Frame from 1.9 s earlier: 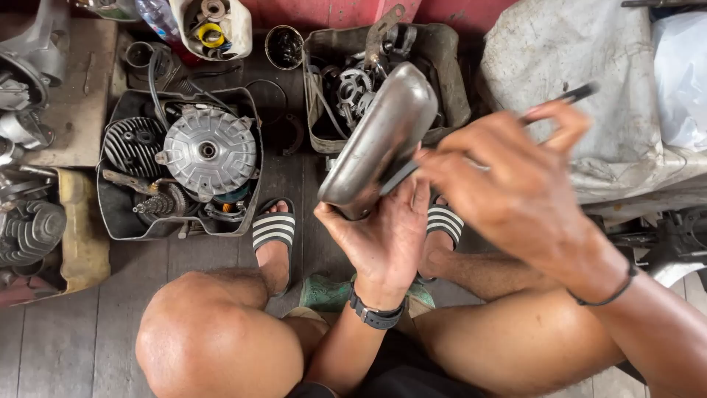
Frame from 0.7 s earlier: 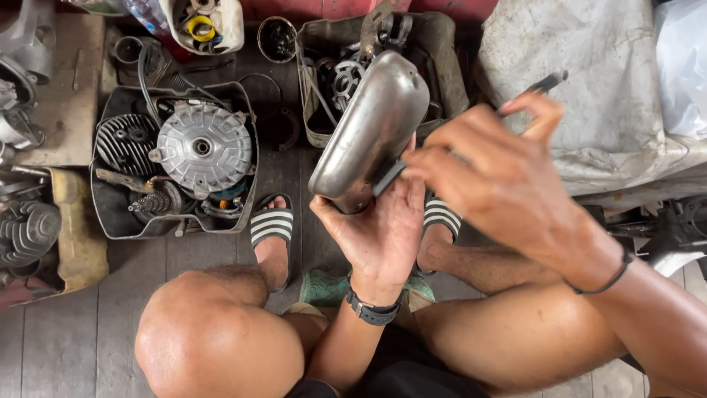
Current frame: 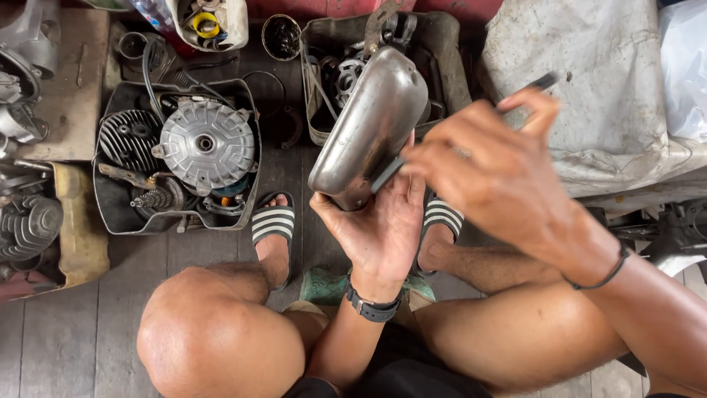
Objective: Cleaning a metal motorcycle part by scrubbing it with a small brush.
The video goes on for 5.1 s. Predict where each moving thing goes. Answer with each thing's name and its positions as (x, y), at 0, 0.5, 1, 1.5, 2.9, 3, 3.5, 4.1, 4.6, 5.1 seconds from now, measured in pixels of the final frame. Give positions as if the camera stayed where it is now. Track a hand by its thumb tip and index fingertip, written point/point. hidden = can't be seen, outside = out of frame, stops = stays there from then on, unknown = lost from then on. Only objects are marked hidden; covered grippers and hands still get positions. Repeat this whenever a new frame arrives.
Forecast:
silver metal engine cover: (369, 128) (384, 116) (388, 113) (414, 142) (414, 128) (408, 126) (409, 131) (415, 131) stops
small black brush: (464, 133) (490, 117) (499, 121) (487, 146) (509, 119) (523, 116) (532, 120) (534, 129) (490, 163) (527, 133)
left hand: (321, 186)/(386, 137) (305, 172)/(362, 127) (302, 183)/(365, 135) (324, 214)/(388, 131) (388, 168)/(423, 162) (383, 167)/(413, 155) (370, 182)/(409, 155) (384, 184)/(397, 138) (391, 185)/(410, 157) (393, 182)/(411, 144)
right hand: (401, 164)/(413, 154) (419, 141)/(432, 133) (443, 137)/(463, 125) (459, 162)/(484, 150) (474, 126)/(480, 116) (485, 119)/(496, 113) (443, 151)/(490, 134) (431, 168)/(487, 154) (406, 216)/(467, 197) (428, 180)/(469, 155)

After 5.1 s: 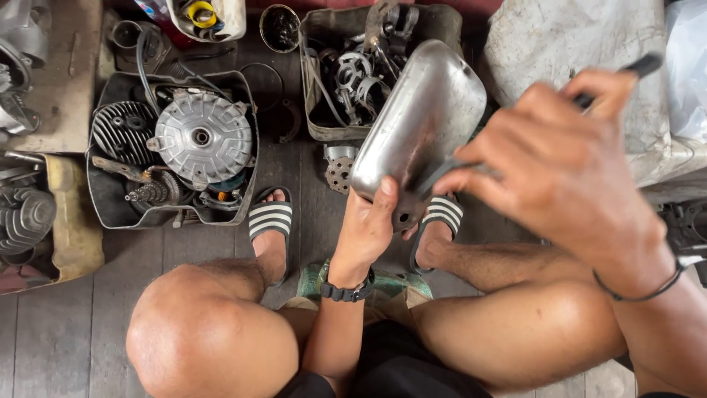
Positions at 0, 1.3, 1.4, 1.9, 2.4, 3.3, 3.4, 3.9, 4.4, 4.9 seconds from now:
silver metal engine cover: (419, 130) (371, 117) (366, 120) (369, 117) (370, 115) (373, 123) (372, 121) (382, 121) stops
small black brush: (530, 130) (474, 187) (490, 169) (493, 161) (492, 151) (477, 173) (471, 176) (482, 173) (476, 175) (475, 174)
left hand: (391, 179)/(411, 139) (327, 183)/(388, 154) (327, 185)/(394, 167) (328, 187)/(393, 167) (331, 173)/(371, 135) (327, 178)/(378, 143) (325, 175)/(380, 147) (332, 171)/(387, 147) (334, 168)/(386, 138) (333, 171)/(382, 145)
right hand: (426, 178)/(470, 152) (396, 225)/(441, 203) (416, 198)/(458, 180) (417, 204)/(454, 176) (423, 196)/(451, 173) (401, 221)/(431, 199) (397, 221)/(429, 202) (410, 220)/(435, 199) (405, 219)/(436, 204) (405, 219)/(447, 203)

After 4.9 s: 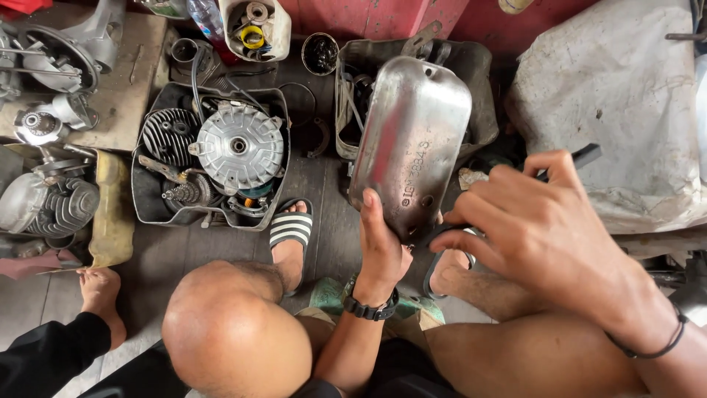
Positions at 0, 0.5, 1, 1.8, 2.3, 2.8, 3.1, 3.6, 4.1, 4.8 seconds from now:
silver metal engine cover: (411, 146) (413, 144) (436, 153) (434, 151) (421, 149) (420, 149) (421, 149) (428, 151) (432, 152) (415, 150)
small black brush: (503, 201) (494, 212) (521, 215) (534, 214) (532, 208) (538, 197) (531, 207) (541, 212) (543, 213) (538, 230)
left hand: (365, 188)/(411, 169) (364, 195)/(410, 169) (391, 196)/(442, 175) (385, 194)/(437, 173) (369, 196)/(408, 163) (374, 197)/(435, 196) (372, 198)/(401, 163) (373, 199)/(417, 166) (380, 200)/(422, 165) (373, 206)/(441, 203)
right hand: (432, 238)/(474, 227) (421, 246)/(468, 239) (457, 248)/(482, 233) (455, 240)/(493, 233) (450, 243)/(490, 229) (455, 227)/(488, 213) (449, 236)/(495, 230) (454, 237)/(497, 235) (457, 235)/(500, 234) (454, 239)/(504, 243)

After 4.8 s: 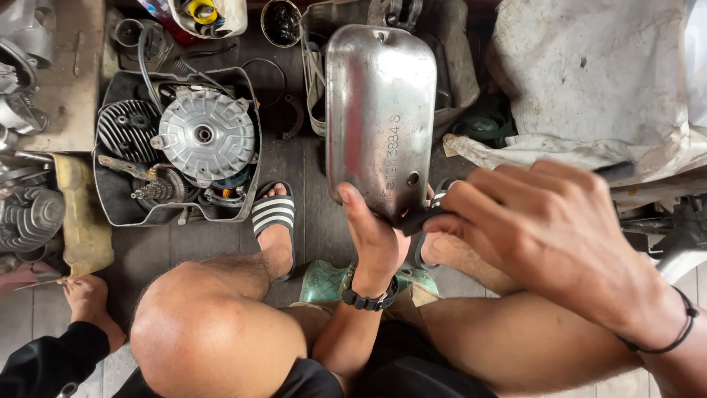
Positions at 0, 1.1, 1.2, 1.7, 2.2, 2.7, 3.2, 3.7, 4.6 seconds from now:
silver metal engine cover: (380, 122) (395, 120) (398, 121) (408, 119) (407, 121) (412, 121) (413, 120) (404, 121) (400, 123)
small black brush: (513, 199) (516, 189) (507, 207) (517, 192) (517, 196) (513, 201) (518, 197) (527, 189) (518, 194)
left hand: (339, 189)/(414, 177) (338, 185)/(406, 161) (341, 183)/(399, 146) (349, 178)/(421, 160) (352, 182)/(408, 161) (355, 178)/(413, 142) (358, 177)/(415, 162) (346, 177)/(420, 175) (339, 175)/(411, 164)
right hand: (425, 217)/(479, 217) (439, 203)/(471, 199) (426, 232)/(474, 228) (440, 209)/(459, 197) (435, 218)/(467, 210) (430, 230)/(485, 225) (439, 220)/(490, 221) (448, 209)/(489, 210) (443, 219)/(481, 219)

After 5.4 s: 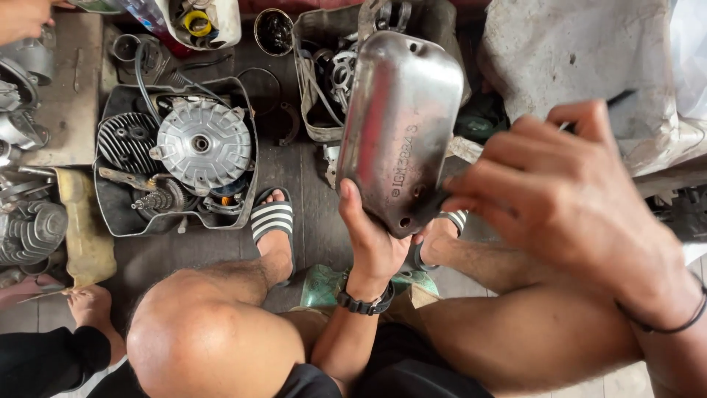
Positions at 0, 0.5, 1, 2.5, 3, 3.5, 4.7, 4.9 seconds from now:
silver metal engine cover: (400, 129) (403, 132) (400, 133) (276, 119) (280, 120) (280, 122) (386, 136) (393, 136)
small black brush: (519, 158) (509, 172) (503, 185) hidden hidden outside (521, 102) (538, 89)
left hand: (342, 183)/(405, 158) (346, 185)/(405, 148) (343, 183)/(387, 138) (240, 180)/(327, 140) (243, 183)/(329, 141) (241, 185)/(330, 140) (338, 188)/(410, 188) (341, 188)/(411, 185)
right hand: (447, 193)/(462, 186) (452, 198)/(467, 204) (461, 200)/(458, 216) unknown

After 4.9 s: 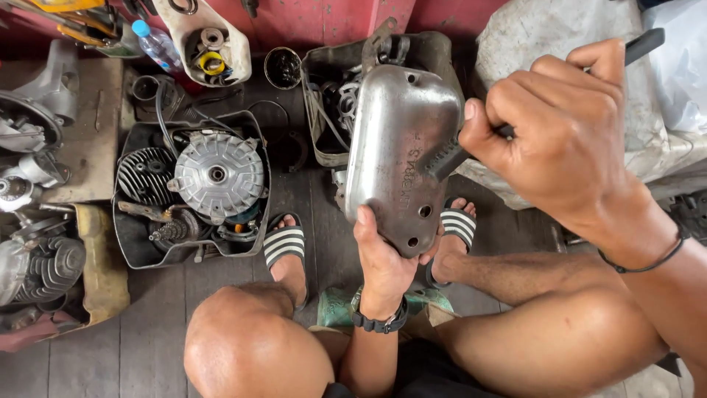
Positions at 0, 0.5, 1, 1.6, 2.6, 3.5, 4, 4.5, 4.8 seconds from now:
silver metal engine cover: (404, 157) (411, 155) (408, 154) (403, 158) (426, 183) (408, 160) (438, 155) (416, 150) (408, 149)
small black brush: (537, 111) (512, 168) (492, 191) (499, 181) (542, 228) (517, 208) (543, 186) (534, 157) (507, 170)
left hand: (360, 207)/(424, 201) (374, 204)/(436, 208) (394, 202)/(426, 194) (382, 205)/(433, 212) (412, 242)/(442, 218) (368, 200)/(436, 186) (390, 185)/(454, 168) (385, 185)/(440, 172) (374, 182)/(424, 166)
right hand: (474, 85)/(514, 135) (457, 174)/(481, 158) (452, 211)/(462, 191) (455, 202)/(466, 186) (489, 230)/(508, 207) (468, 220)/(477, 197) (475, 202)/(496, 193) (467, 189)/(474, 178) (456, 209)/(444, 201)

